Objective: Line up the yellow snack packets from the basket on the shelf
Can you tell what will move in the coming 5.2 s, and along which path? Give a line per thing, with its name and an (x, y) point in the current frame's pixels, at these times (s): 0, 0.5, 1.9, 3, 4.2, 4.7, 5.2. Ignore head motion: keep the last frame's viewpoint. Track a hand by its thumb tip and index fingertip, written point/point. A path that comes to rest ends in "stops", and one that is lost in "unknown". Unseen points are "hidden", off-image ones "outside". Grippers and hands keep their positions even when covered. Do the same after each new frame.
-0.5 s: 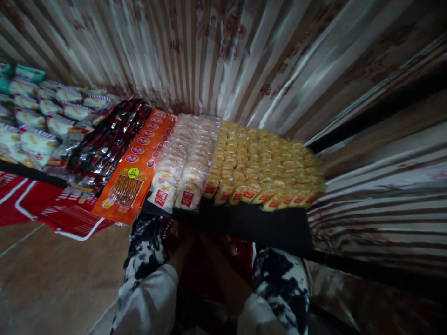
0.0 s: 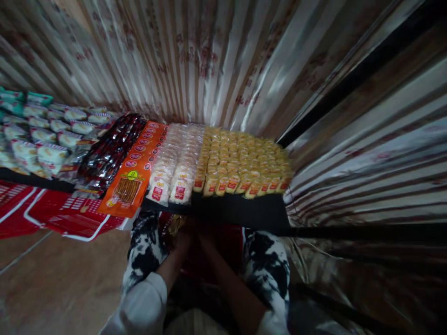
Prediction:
yellow snack packet: hidden (201, 252) (284, 186) stops
right hand: (195, 227)/(192, 225) (207, 255)/(202, 249) (286, 215)/(287, 201) (273, 207)/(277, 192) (190, 255)/(185, 256) (200, 247)/(194, 242) (212, 241)/(207, 243)

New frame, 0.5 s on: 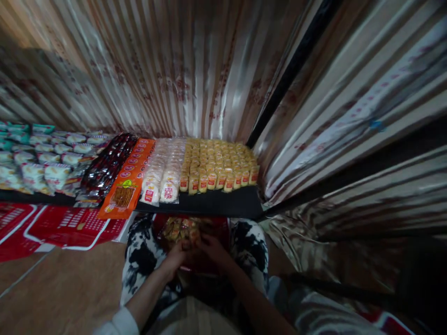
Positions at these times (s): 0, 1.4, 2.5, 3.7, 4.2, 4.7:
yellow snack packet: (191, 242) (255, 179) stops
left hand: (200, 248)/(193, 249) (258, 180)/(257, 176) (255, 190)/(259, 187) (177, 243)/(177, 245) (177, 241)/(178, 242) (192, 240)/(196, 237)
right hand: (196, 240)/(193, 239) (256, 199)/(257, 189) (248, 196)/(250, 184) (184, 250)/(179, 252) (192, 242)/(188, 239) (200, 231)/(197, 234)

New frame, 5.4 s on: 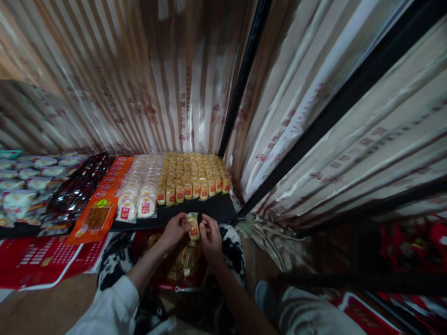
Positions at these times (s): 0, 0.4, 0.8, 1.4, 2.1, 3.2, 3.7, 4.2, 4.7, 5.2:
yellow snack packet: (193, 226) (213, 198) (227, 190) stops
yellow snack packet: hidden hidden hidden hidden hidden hidden hidden hidden (177, 242) (186, 236)
left hand: (192, 224)/(191, 223) (210, 197)/(211, 192) (226, 191)/(226, 186) (229, 189)/(229, 184) (227, 191)/(228, 182) (174, 250)/(179, 252) (175, 257)/(179, 250) unknown
right hand: (203, 225)/(201, 216) (217, 217)/(215, 209) (229, 206)/(230, 198) (228, 202)/(230, 194) (226, 202)/(228, 194) (181, 241)/(178, 241) unknown

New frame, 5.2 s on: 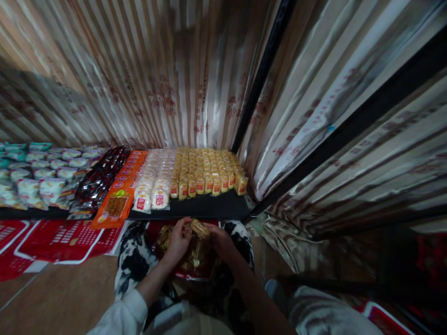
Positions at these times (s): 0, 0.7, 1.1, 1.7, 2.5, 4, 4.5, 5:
yellow snack packet: (199, 229) (211, 219) (218, 214) (228, 192) (235, 183) stops
left hand: (190, 231)/(192, 221) (203, 223)/(201, 218) (211, 213)/(208, 210) (225, 191)/(227, 185) (233, 181)/(235, 176) (195, 246)/(199, 242) (172, 236)/(168, 235) (172, 242)/(172, 242)
right hand: (208, 230)/(200, 226) (224, 212)/(216, 213) (227, 210)/(224, 213) (233, 209)/(231, 204) (235, 200)/(234, 186) (201, 225)/(201, 215) (179, 246)/(175, 243) (179, 238)/(177, 238)

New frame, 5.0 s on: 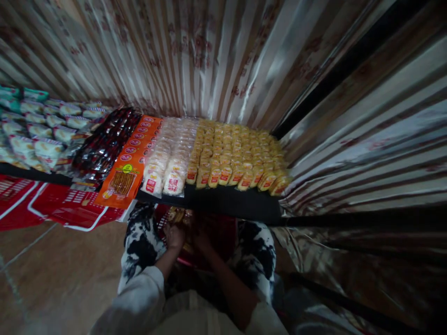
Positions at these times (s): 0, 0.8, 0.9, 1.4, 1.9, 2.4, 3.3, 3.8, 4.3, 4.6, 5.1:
yellow snack packet: hidden (206, 228) (209, 227) (222, 218) (256, 196) (271, 186) stops
left hand: (182, 228)/(181, 227) (197, 236)/(198, 229) (202, 234)/(201, 228) (220, 225)/(215, 209) (256, 200)/(263, 187) (273, 192)/(279, 180) (270, 188)/(278, 182) (267, 195)/(275, 183) (211, 233)/(216, 230) (186, 235)/(188, 235) (177, 233)/(180, 230)
right hand: (190, 227)/(187, 225) (220, 224)/(212, 228) (224, 226)/(216, 227) (238, 226)/(231, 221) (267, 221)/(264, 209) (274, 211)/(273, 196) (268, 207)/(274, 192) (271, 209)/(272, 195) (215, 234)/(209, 226) (188, 241)/(184, 237) (180, 238)/(180, 238)

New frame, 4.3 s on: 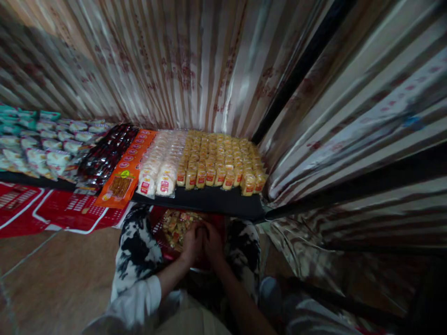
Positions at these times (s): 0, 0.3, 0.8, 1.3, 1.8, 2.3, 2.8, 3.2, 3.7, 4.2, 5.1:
yellow snack packet: hidden hidden hidden hidden (194, 223) (205, 222) (216, 217) (223, 214) (230, 193) (239, 183) (241, 182)
left hand: (200, 230)/(205, 227) (178, 235)/(181, 235) (171, 235)/(174, 233) (182, 232)/(187, 222) (181, 226)/(183, 218) (196, 231)/(197, 216) (211, 226)/(211, 227) (215, 219)/(213, 213) (230, 193)/(226, 186) (239, 186)/(236, 180) (238, 185)/(236, 175)
right hand: (203, 231)/(199, 224) (180, 240)/(176, 237) (173, 238)/(173, 239) (187, 223)/(184, 224) (203, 225)/(202, 221) (215, 218)/(213, 215) (222, 217)/(217, 211) (224, 218)/(223, 208) (241, 201)/(239, 190) (248, 200)/(246, 187) (246, 200)/(245, 189)

